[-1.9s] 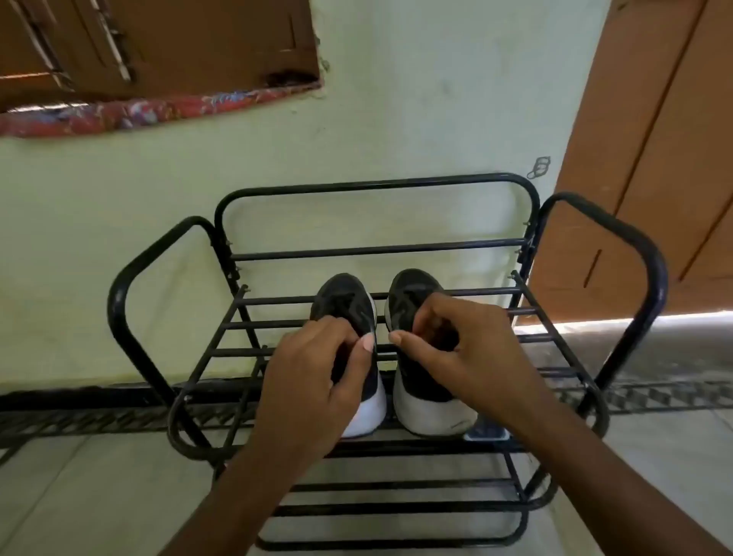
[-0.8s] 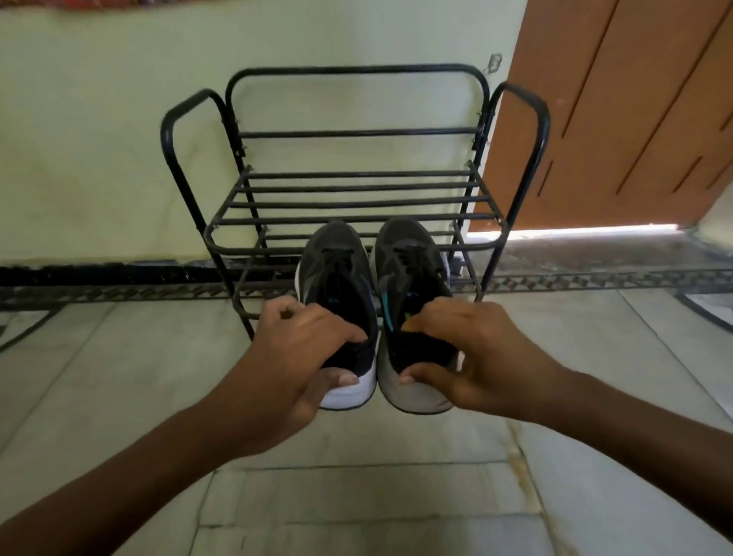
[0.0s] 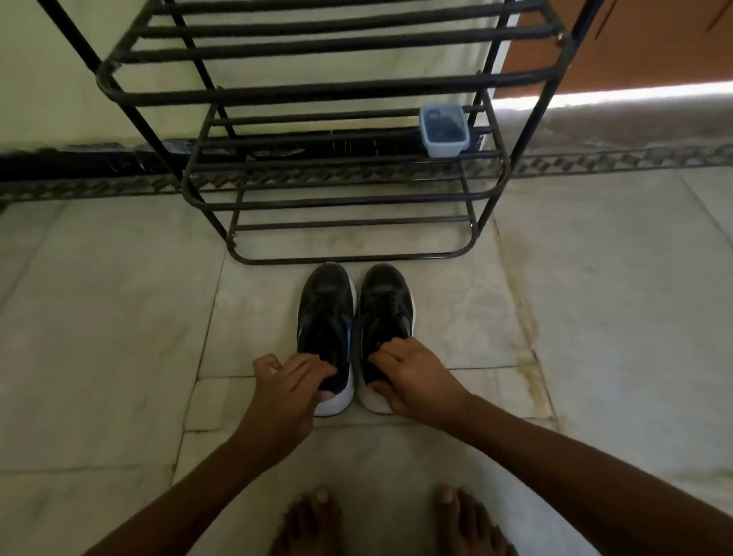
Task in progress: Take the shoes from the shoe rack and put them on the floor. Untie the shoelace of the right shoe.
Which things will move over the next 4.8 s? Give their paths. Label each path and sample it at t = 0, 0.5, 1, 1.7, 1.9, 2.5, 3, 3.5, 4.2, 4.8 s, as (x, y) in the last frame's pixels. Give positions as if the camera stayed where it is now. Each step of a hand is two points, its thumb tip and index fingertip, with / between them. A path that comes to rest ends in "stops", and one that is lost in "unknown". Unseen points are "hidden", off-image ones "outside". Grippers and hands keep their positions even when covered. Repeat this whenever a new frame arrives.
left hand: (321, 386)/(331, 378) (341, 363)/(340, 343) (384, 324)/(387, 318) (377, 320)/(368, 313) (385, 334)/(376, 311) (376, 328)/(374, 313) (376, 327)/(375, 330) (377, 328)/(370, 318) (383, 331)/(374, 323) (384, 329)/(374, 325)
right hand: (379, 381)/(376, 365) (393, 333)/(397, 318) (399, 342)/(399, 316) (411, 327)/(401, 308) (394, 315)/(393, 311) (397, 307)/(388, 309) (391, 304)/(389, 304) (381, 300)/(382, 301) (388, 313)/(398, 315) (394, 284)/(402, 297)

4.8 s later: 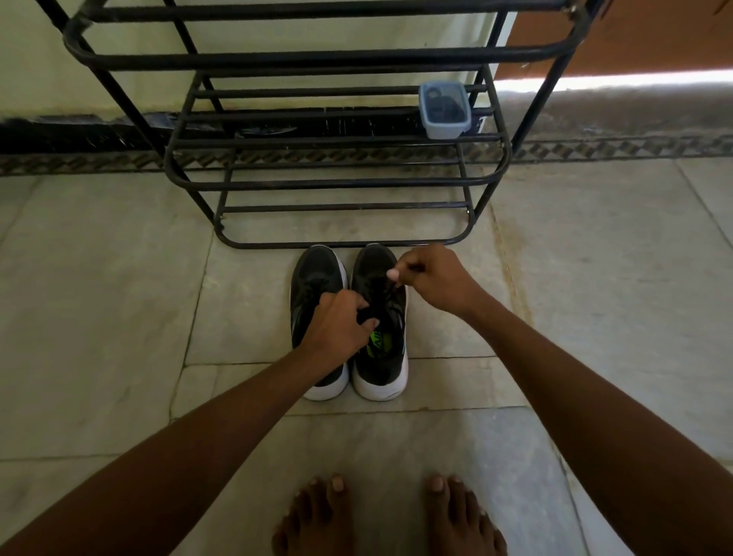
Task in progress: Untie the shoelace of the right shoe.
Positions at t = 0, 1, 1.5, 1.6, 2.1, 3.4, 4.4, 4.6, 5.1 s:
black shoelace: (391, 291) (393, 289) (422, 313) (418, 313) (406, 308) (389, 293) (386, 301) (389, 289) (385, 295)
left hand: (377, 318)/(367, 313) (378, 320)/(365, 309) (381, 309)/(383, 290) (380, 305)/(379, 298) (375, 286)/(377, 289) (340, 234)/(349, 245) (377, 326)/(357, 334) (382, 325)/(375, 276) (380, 332)/(374, 265)
right hand: (389, 272)/(397, 285) (397, 274)/(391, 280) (438, 299)/(443, 285) (424, 318)/(427, 303) (394, 329)/(401, 318) (398, 330)/(405, 319) (410, 315)/(412, 307) (399, 285)/(394, 281) (389, 295)/(385, 297)

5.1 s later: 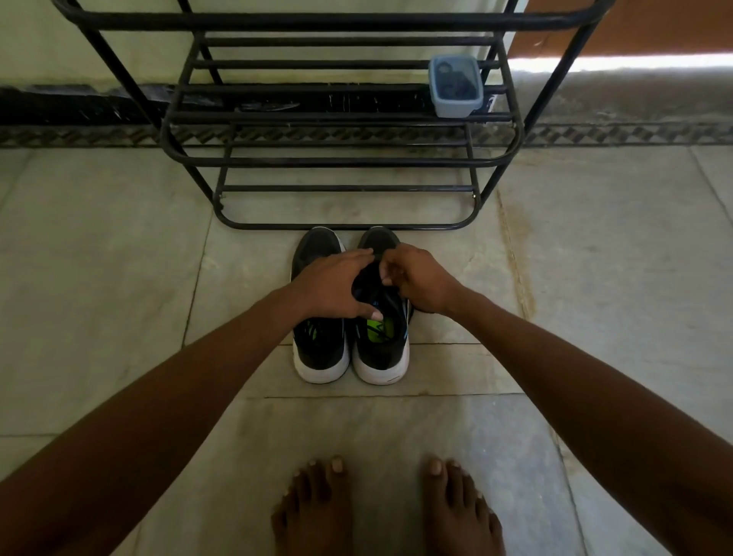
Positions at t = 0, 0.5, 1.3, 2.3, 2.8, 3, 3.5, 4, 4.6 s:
black shoelace: (387, 280) (400, 282) (407, 292) (409, 296) (425, 284) (418, 294) stops
left hand: (382, 316)/(376, 248) (388, 325)/(381, 257) (391, 327)/(382, 262) (390, 329)/(381, 263) (391, 328)/(380, 263) (391, 328)/(382, 262) (386, 286)/(383, 272) (384, 284)/(387, 284) (383, 283)/(390, 270)
right hand: (392, 279)/(387, 281) (402, 262)/(401, 264) (399, 288)/(406, 287) (408, 293)/(410, 294) (416, 249)/(421, 250) (412, 285)/(407, 283) (439, 291)/(445, 277) (401, 313)/(404, 313) (399, 313)/(404, 311)

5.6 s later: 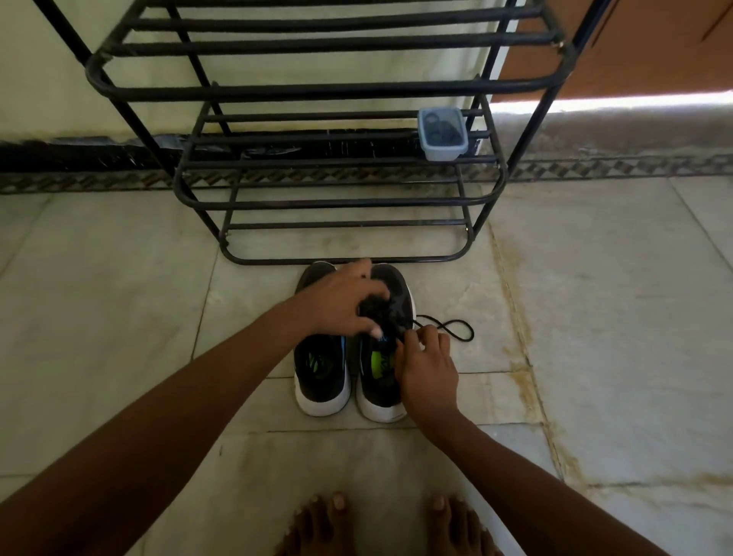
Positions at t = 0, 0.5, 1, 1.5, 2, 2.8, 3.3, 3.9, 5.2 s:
black shoelace: (412, 320) (410, 319) (392, 313) (389, 311) (411, 313) (412, 315) (399, 313) (402, 303) (407, 309)
left hand: (381, 329)/(377, 307) (370, 351)/(352, 352) (381, 350)/(375, 285) (385, 351)/(376, 293) stops
right hand: (402, 346)/(409, 346) (405, 332)/(410, 338) (395, 311)/(389, 311) (398, 311)/(393, 309) (407, 283)/(402, 284) (406, 301)/(397, 298) (398, 300)/(392, 303) (412, 270)/(404, 283) (397, 298)/(404, 298)

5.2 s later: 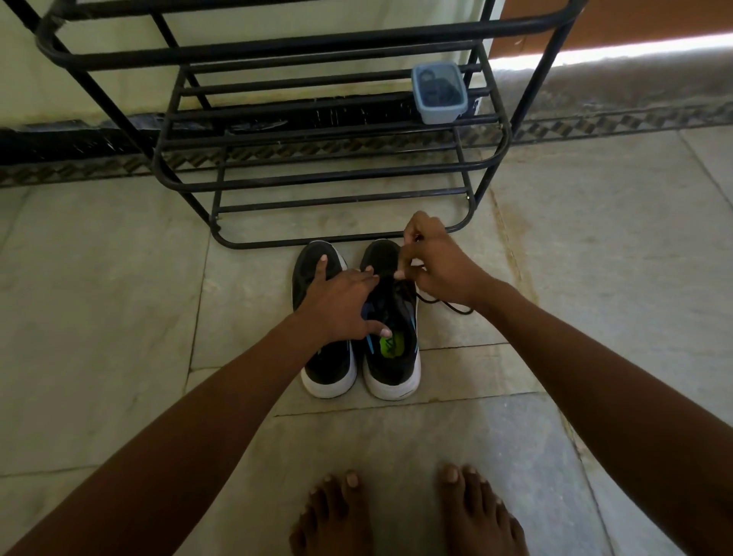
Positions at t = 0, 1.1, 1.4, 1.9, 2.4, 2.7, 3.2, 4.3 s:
black shoelace: (410, 284) (422, 285) (409, 282) (427, 286) (416, 283) stops
left hand: (390, 329)/(378, 271) (391, 329)/(378, 272) (388, 285)/(389, 278) (371, 295)/(380, 292) (376, 266)/(380, 256) (385, 287)/(383, 280) (372, 273)/(372, 279) (375, 291)/(381, 275)
right hand: (399, 274)/(406, 273) (442, 267)/(437, 262) (428, 309)/(418, 296) (402, 321)/(407, 305) stops

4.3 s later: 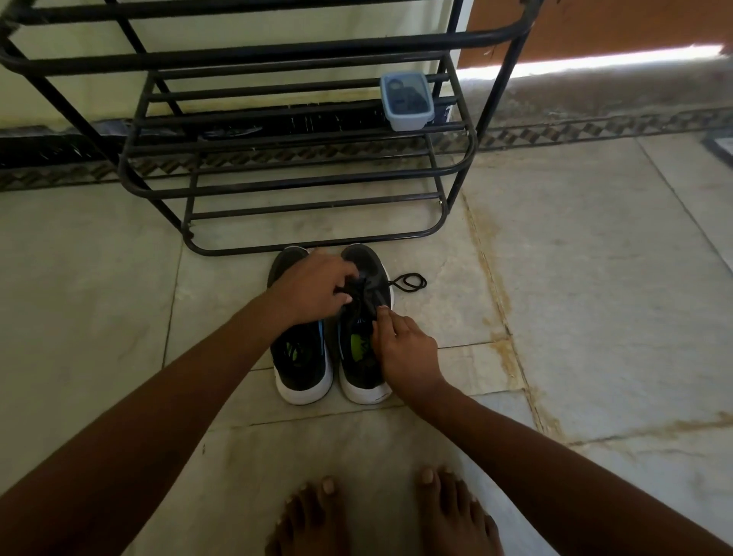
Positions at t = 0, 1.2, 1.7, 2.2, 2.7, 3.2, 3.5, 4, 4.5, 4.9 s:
black shoelace: (387, 285) (367, 286) (369, 281) (369, 283) (365, 285) (366, 288) (389, 280) stops
left hand: (350, 296)/(355, 279) (365, 326)/(352, 271) (368, 328)/(353, 273) (368, 330)/(353, 277) stops
right hand: (378, 328)/(385, 311) (374, 285)/(365, 281) (374, 276)/(369, 277) (373, 275)/(367, 276) (376, 285)/(370, 287) (366, 287)/(372, 285) (375, 252)/(376, 266) (372, 249)/(376, 259) (376, 279)/(379, 278) (373, 239)/(381, 249)

